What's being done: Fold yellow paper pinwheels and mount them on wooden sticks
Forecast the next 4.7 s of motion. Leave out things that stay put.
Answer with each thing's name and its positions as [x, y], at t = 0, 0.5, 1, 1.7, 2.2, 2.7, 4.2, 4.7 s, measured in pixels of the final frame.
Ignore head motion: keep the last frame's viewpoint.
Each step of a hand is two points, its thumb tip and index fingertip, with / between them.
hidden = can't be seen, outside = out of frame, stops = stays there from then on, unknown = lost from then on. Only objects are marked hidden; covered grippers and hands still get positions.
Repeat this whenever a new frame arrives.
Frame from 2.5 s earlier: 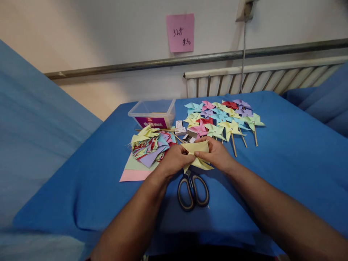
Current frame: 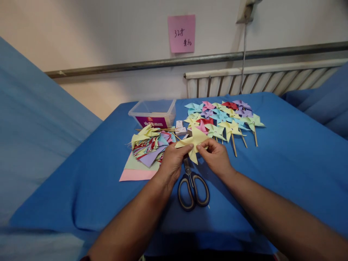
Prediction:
yellow paper pinwheel: [195, 143] [195, 144] [194, 144] [196, 160] [198, 143] [192, 144] stops
left hand: [196, 146]/[194, 141] [196, 146]/[194, 142] [194, 146]/[191, 141] [196, 160]/[195, 149] [200, 146]/[199, 141] [193, 144]/[192, 139] [195, 146]/[192, 142] [195, 147]/[193, 142]
right hand: [197, 146]/[201, 150] [197, 147]/[200, 151] [200, 143]/[205, 137] [195, 158]/[194, 147] unknown

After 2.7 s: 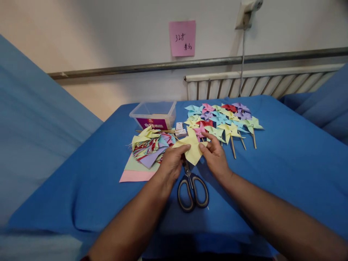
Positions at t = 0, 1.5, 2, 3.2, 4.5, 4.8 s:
yellow paper pinwheel: [192, 146] [192, 145] [192, 146] [191, 146] [180, 137] [179, 137]
left hand: [193, 146]/[192, 141] [195, 148]/[192, 144] [195, 148]/[194, 144] [194, 149]/[193, 145] [181, 138]/[176, 140] [179, 138]/[175, 140]
right hand: [200, 145]/[200, 133] [198, 147]/[200, 151] [198, 148]/[199, 151] [196, 147]/[199, 152] [193, 143]/[192, 145] [188, 142]/[188, 143]

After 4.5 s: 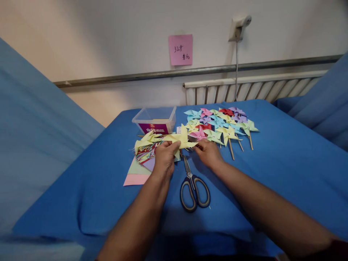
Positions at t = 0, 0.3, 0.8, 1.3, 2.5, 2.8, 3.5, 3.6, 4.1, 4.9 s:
yellow paper pinwheel: [182, 140] [181, 140] [181, 140] [180, 140] [189, 143] [189, 144] stops
left hand: [182, 141]/[178, 144] [181, 142]/[177, 144] [181, 142]/[177, 143] [180, 141]/[177, 143] [189, 145]/[185, 146] stops
right hand: [194, 146]/[192, 147] [189, 145]/[189, 146] [186, 145]/[186, 144] [189, 143]/[189, 143] [202, 165]/[202, 168] [203, 165]/[204, 167] [206, 165]/[205, 168] [205, 164]/[205, 168] [206, 162]/[204, 162] [205, 163]/[204, 165]

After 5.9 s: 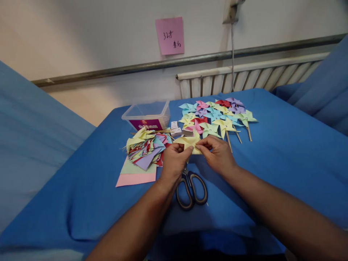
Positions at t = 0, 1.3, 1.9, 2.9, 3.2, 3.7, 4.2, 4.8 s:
yellow paper pinwheel: [192, 143] [192, 143] [192, 144] [195, 145] [196, 146] [196, 146] [197, 145] [199, 141]
left hand: [194, 146]/[189, 150] [195, 147]/[192, 148] [193, 149]/[192, 147] [194, 148]/[192, 148] [195, 148]/[193, 149] [194, 149]/[193, 150] [198, 148]/[194, 148] [194, 147]/[189, 136]
right hand: [198, 145]/[197, 148] [197, 146]/[197, 149] [196, 147]/[198, 144] [194, 148]/[194, 144] [195, 148]/[197, 146] [195, 147]/[195, 145] [196, 146]/[195, 142] [199, 140]/[198, 138]

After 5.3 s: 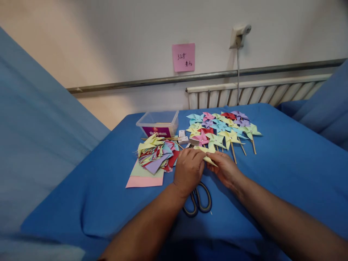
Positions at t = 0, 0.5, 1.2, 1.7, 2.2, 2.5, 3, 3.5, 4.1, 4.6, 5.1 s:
yellow paper pinwheel: [206, 154] [180, 140] [170, 137] [172, 137] [185, 142] [193, 146] [195, 146] [196, 146] [196, 145] [197, 147] [199, 148]
wooden stick: hidden hidden hidden hidden [203, 163] [198, 167] [199, 167] [199, 167] [198, 167] stops
left hand: [202, 159]/[207, 157] [181, 142]/[178, 143] [171, 138]/[166, 138] [174, 139]/[169, 138] [185, 145]/[181, 144] [193, 150]/[188, 150] [196, 151]/[191, 150] [196, 151]/[192, 153] [197, 151]/[191, 150] [197, 152]/[192, 154] [199, 153]/[193, 153]
right hand: [206, 153]/[209, 159] [203, 153]/[204, 157] [179, 152]/[176, 149] [176, 150]/[172, 147] [200, 152]/[201, 156] [194, 154]/[195, 159] [195, 154]/[197, 159] [194, 158]/[197, 160] stops

